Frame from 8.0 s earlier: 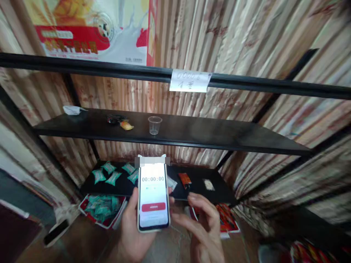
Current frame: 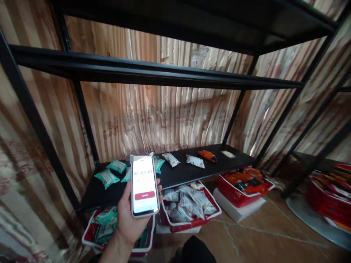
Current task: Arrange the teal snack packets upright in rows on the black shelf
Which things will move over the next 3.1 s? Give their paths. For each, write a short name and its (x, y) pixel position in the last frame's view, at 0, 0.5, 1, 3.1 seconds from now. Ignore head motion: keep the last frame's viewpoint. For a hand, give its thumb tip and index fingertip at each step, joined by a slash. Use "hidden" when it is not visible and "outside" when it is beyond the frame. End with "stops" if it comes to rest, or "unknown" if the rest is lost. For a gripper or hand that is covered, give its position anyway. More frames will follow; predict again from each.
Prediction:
smartphone with light case: (144, 186) (123, 185) (124, 185) (100, 32)
left hand: (132, 182)/(148, 174) (109, 186)/(125, 172) (109, 187)/(128, 172) (98, 28)/(116, 23)

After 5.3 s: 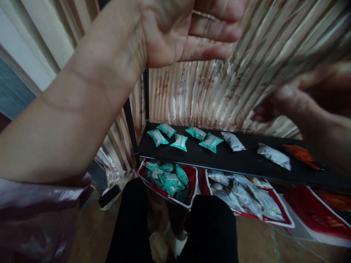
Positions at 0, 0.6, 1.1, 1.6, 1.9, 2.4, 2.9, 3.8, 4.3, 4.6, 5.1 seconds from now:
teal snack packet: (179, 142) (179, 142) (179, 142) (179, 142) (179, 142) (179, 142) (179, 142) (178, 142) (185, 142) (188, 137) (192, 137)
left hand: outside/(229, 23) outside/(286, 51) (184, 125)/(184, 132) (171, 133)/(170, 128) (173, 142)/(172, 137) (171, 145)/(169, 139) (166, 146)/(165, 140) (163, 147)/(164, 138) (160, 141)/(163, 136) (162, 140)/(162, 136) (162, 134)/(160, 133)

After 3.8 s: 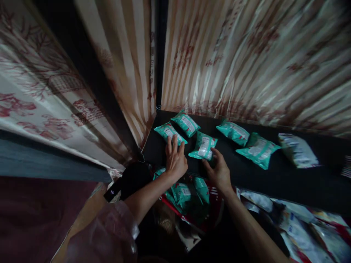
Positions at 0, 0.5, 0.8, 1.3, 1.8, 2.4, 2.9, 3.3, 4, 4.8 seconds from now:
teal snack packet: (170, 134) (169, 133) (171, 134) (169, 131) (169, 130) (174, 131) (177, 131) (177, 134) (176, 135) (176, 142)
teal snack packet: (185, 123) (185, 123) (185, 123) (186, 118) (197, 127) (213, 133) (215, 139) stops
teal snack packet: (203, 147) (217, 150) (228, 148) (237, 149) (237, 149) (247, 164) (241, 165) stops
left hand: (181, 157)/(184, 143) (177, 146)/(181, 139) (179, 145)/(180, 139) (180, 136)/(177, 134) (182, 138)/(179, 128) (184, 141)/(184, 131) (188, 142)/(182, 128) (180, 137)/(177, 129) (179, 127)/(176, 128) (178, 128)/(177, 132)
right hand: (204, 160)/(210, 150) (222, 163)/(224, 153) (225, 160)/(231, 148) (188, 127)/(189, 115) (199, 136)/(202, 122) (208, 138)/(213, 127) (191, 131)/(183, 132) (188, 133)/(182, 132) (189, 134)/(184, 132) (188, 144)/(186, 138)

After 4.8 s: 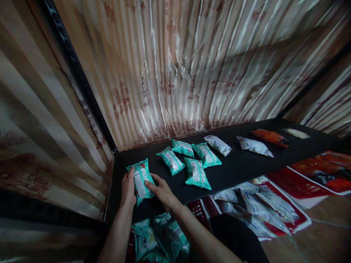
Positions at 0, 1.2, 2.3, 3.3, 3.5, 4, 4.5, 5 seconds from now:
teal snack packet: (141, 180) (141, 168) (134, 174) (135, 172) (138, 174) (136, 183) (147, 177) (140, 164)
left hand: (134, 168)/(136, 171) (138, 177)/(136, 173) (136, 173)/(135, 172) (138, 174)/(134, 172) (138, 176)/(136, 173) (138, 185)/(137, 182) (146, 180)/(146, 177) (139, 168)/(135, 168)
right hand: (145, 182)/(144, 175) (143, 177)/(146, 165) (143, 178)/(137, 170) (143, 178)/(144, 168) (144, 180)/(145, 170) (146, 185)/(147, 174) (156, 180)/(154, 173) (145, 169)/(145, 165)

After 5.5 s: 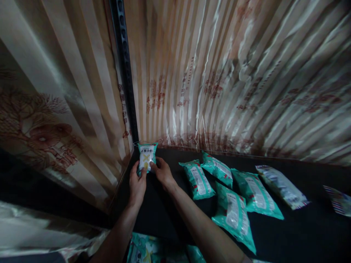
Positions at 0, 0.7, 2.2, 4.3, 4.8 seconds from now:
teal snack packet: (146, 157) (142, 149) (141, 152) stops
right hand: (151, 163)/(152, 159) (147, 156)/(148, 150) (162, 166)/(160, 161) unknown

